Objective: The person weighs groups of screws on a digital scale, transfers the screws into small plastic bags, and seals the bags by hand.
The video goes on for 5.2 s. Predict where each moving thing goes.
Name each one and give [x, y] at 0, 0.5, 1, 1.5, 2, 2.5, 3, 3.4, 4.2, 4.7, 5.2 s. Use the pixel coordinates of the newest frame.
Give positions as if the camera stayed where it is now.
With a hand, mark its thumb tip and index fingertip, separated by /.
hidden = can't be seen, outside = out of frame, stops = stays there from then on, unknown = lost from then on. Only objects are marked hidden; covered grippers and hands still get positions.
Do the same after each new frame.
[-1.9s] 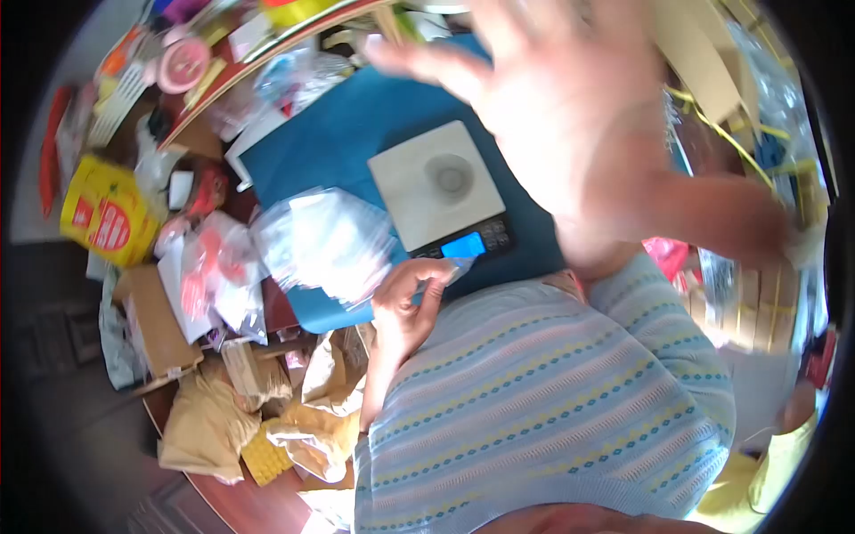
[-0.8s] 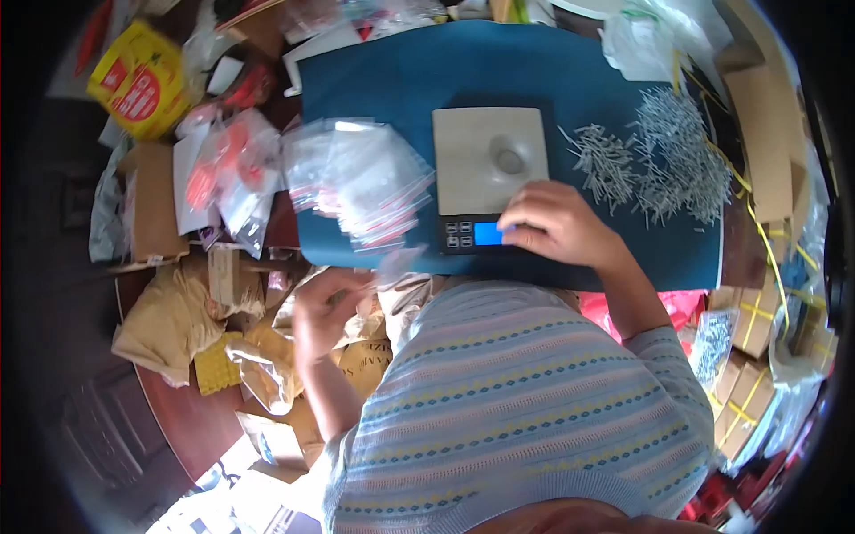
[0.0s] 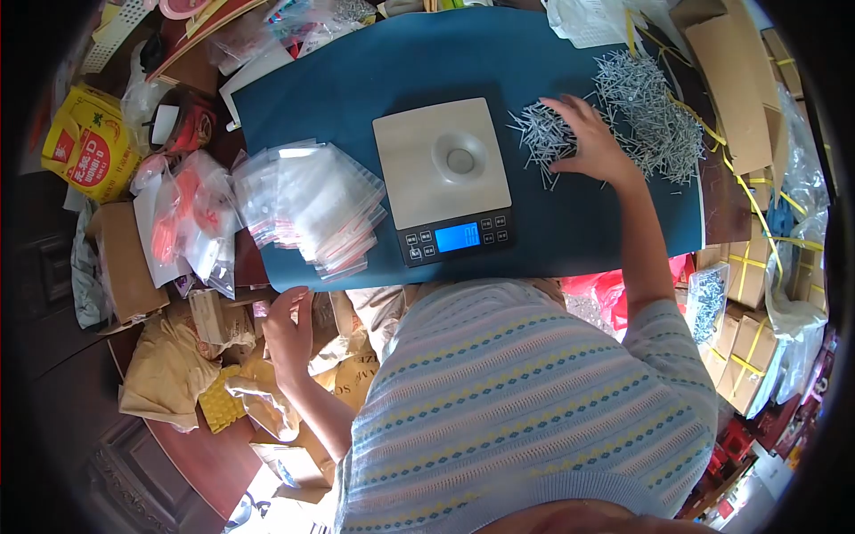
small clear zip bag: hidden hidden hidden hidden hidden [344, 218] [388, 276] [453, 279] [389, 272] stops
handful of silver screws: [544, 133] [545, 138] [560, 112] [451, 156] stops
left hand: [304, 296]/[302, 290] [328, 275]/[326, 267] [342, 268]/[340, 260] [353, 268]/[352, 260] [358, 215]/[362, 203] [336, 222]/[336, 214] [392, 249]/[385, 243] [449, 278]/[431, 279] [370, 260]/[362, 266] [378, 259]/[369, 266] [386, 260]/[377, 265]
right hand: [557, 160]/[545, 103] [552, 158]/[539, 134] [555, 122]/[551, 107] [455, 156]/[448, 145] [550, 151]/[550, 144] [528, 159]/[525, 149] [506, 174]/[504, 162] [445, 253]/[466, 253] [512, 116]/[515, 107] [485, 137]/[487, 124] [468, 158]/[472, 153]

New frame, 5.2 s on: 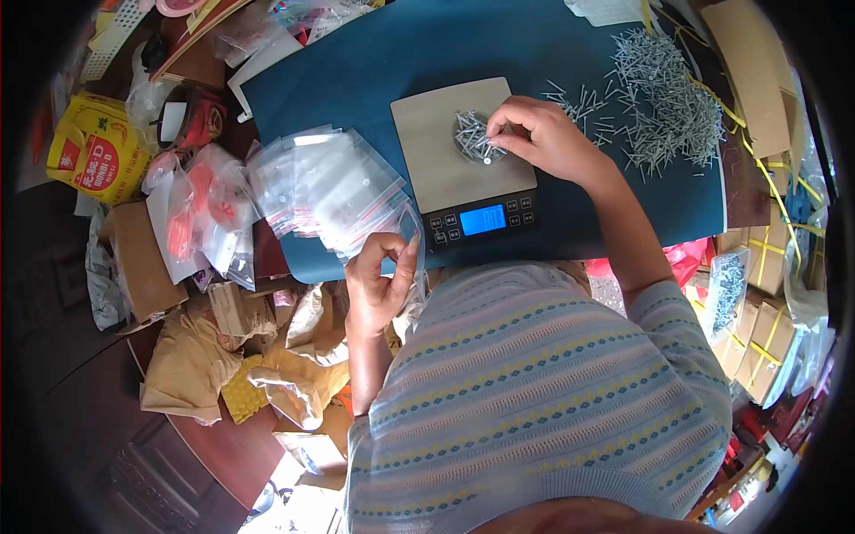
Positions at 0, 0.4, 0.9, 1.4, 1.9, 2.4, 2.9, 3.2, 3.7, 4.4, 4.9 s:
small clear plastic cup: [481, 138] [481, 138] [481, 138] [491, 141] [485, 109] [475, 129] stops
small clear zip bag: [412, 254] [392, 230] [362, 195] [453, 181] [434, 164] [449, 199] [453, 224] [461, 244] [380, 273] hidden hidden
handful of silver screws: [477, 138] [477, 138] [477, 138] [485, 140] [432, 171] [443, 206] [453, 232] [458, 247] [376, 278] hidden hidden
left hand: [412, 246]/[402, 251] [391, 238]/[384, 240] [365, 219]/[358, 221] [455, 200]/[451, 192] [442, 182]/[438, 178] [436, 218]/[430, 208] [455, 229]/[451, 219] [447, 249]/[439, 247] [355, 291]/[346, 291] [350, 226]/[339, 205] [358, 215]/[345, 193]
right hand: [492, 139]/[496, 133] [558, 101]/[560, 83] [492, 183]/[489, 100] [490, 175]/[474, 120] [495, 142]/[493, 85] [480, 174]/[487, 170] [461, 226]/[483, 215] [473, 257]/[507, 233] [556, 124]/[558, 108] [720, 109]/[718, 107] [708, 103]/[701, 97]

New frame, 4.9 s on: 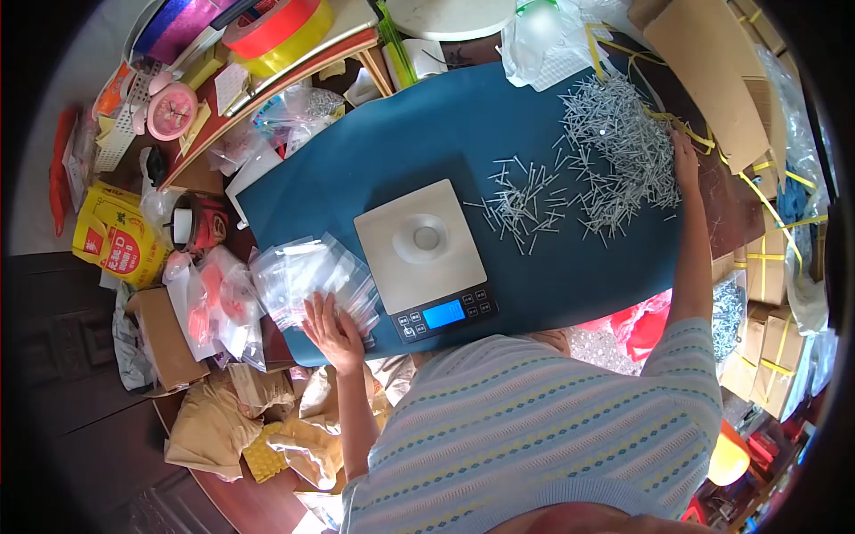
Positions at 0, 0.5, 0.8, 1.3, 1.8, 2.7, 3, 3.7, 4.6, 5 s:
large pile of silver screws: [621, 151] [617, 151] [612, 154] [564, 178] [558, 183] [556, 183] [561, 184] [561, 184] [566, 178] [569, 178]
yellow packing strap: [661, 116] [661, 116] [661, 116] [661, 116] [661, 116] [621, 129] [655, 148] [660, 150] [637, 149] [649, 152]
right hand: [673, 133]/[667, 127] [663, 133]/[664, 128] [649, 139]/[653, 133] [590, 162]/[602, 147] [676, 146]/[686, 140] [622, 165]/[626, 143] [681, 166]/[679, 148] [695, 150]/[697, 148] [649, 173]/[652, 163] [678, 172]/[680, 160]

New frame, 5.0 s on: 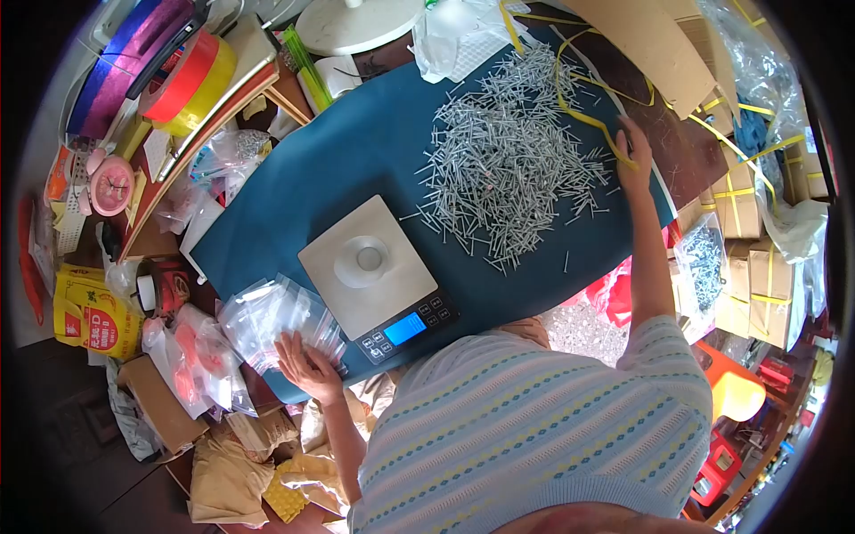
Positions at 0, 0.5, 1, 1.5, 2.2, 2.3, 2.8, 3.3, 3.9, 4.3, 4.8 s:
handful of silver screws: hidden hidden hidden hidden [536, 104] [539, 101] [518, 98] [357, 244] [355, 263] stops
yellow packing strap: [585, 117] [580, 102] [584, 102] [628, 115] stops
left hand: [309, 350]/[295, 332] [308, 349]/[295, 333] [307, 350]/[295, 333] [307, 350]/[295, 334] [307, 350]/[295, 335] [309, 350]/[296, 334] [311, 353]/[296, 339] [310, 360]/[293, 347] [314, 352]/[304, 338] [320, 343]/[316, 336] [314, 338]/[309, 328]
right hand: [620, 130]/[620, 117] [587, 91]/[600, 74] [596, 101]/[596, 80] [516, 54]/[526, 49] [534, 119]/[527, 95] [538, 115]/[530, 92] [508, 101]/[501, 90] [362, 268]/[354, 252] [450, 219]/[453, 195] [448, 217]/[446, 205] [403, 236]/[397, 226]

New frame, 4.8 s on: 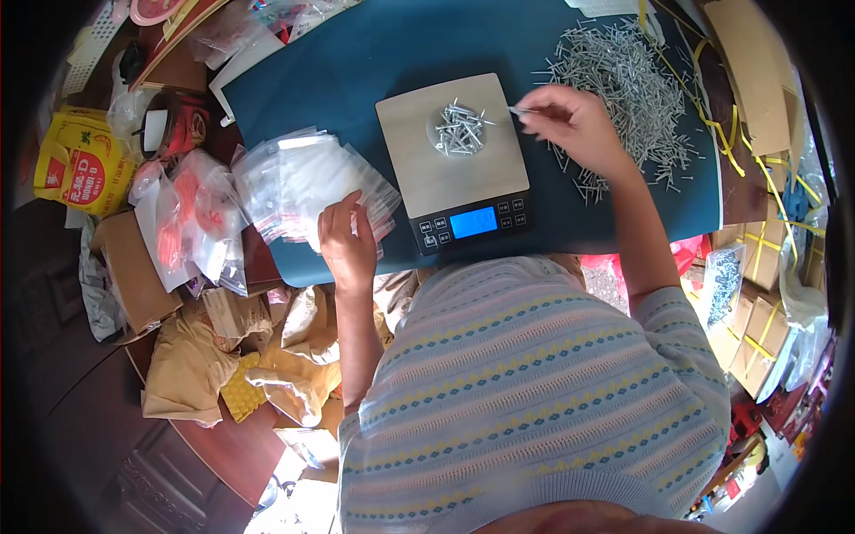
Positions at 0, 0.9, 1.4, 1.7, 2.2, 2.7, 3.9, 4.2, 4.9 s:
small clear plastic cup: [457, 129] [457, 129] [457, 129] [457, 129] [457, 129] [457, 129] [467, 129] [479, 124] [475, 119]
small clear zip bag: hidden [350, 199] [362, 212] [384, 251] [466, 232] [435, 216] [383, 210] [435, 182] [416, 162]
handful of silver screws: [460, 129] [460, 129] [460, 129] [460, 129] [460, 129] [460, 129] [463, 128] [471, 125] [414, 170]
left hand: [360, 208]/[358, 194] [335, 219]/[335, 201] [374, 228]/[369, 233] [388, 233]/[374, 229] [463, 238]/[446, 230] [428, 254]/[416, 254] [382, 230]/[378, 227] [426, 207]/[425, 197] [407, 180]/[403, 179]
right hand: [526, 120]/[522, 108] [516, 115]/[524, 106] [543, 100]/[551, 96] [530, 126]/[537, 117] [453, 199]/[470, 199] [600, 130]/[607, 125] [461, 165]/[468, 92] [482, 163]/[458, 93] [470, 146]/[462, 90]

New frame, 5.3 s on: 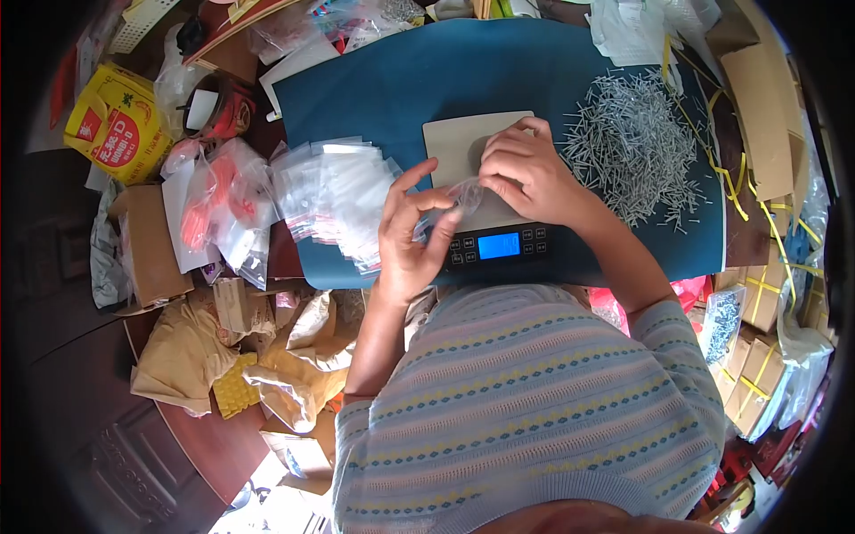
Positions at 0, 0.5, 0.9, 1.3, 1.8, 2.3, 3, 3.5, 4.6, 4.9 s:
small clear zip bag: [462, 200] [462, 217] [457, 218] [340, 303] hidden hidden hidden hidden hidden hidden
handful of silver screws: [462, 206] [459, 215] [457, 222] [337, 308] hidden hidden hidden hidden hidden hidden
handful of silver screws: hidden hidden hidden hidden hidden [637, 123] [638, 127] [657, 121] [641, 102] [523, 139]
left hand: [457, 208]/[450, 198] [463, 217]/[460, 210] [423, 235]/[417, 231] [322, 315]/[319, 310] [358, 275]/[352, 264] [365, 270]/[359, 262] [378, 266]/[372, 258] [383, 265]/[376, 257] [387, 266]/[382, 258] [396, 265]/[390, 255]
right hand: [484, 181]/[490, 181] [466, 218]/[488, 207] [483, 220]/[509, 206] [618, 123]/[626, 105] [621, 124]/[641, 106] [627, 133]/[634, 110] [635, 140]/[635, 118] [650, 130]/[648, 112] [630, 105]/[625, 91] [526, 139]/[514, 122]

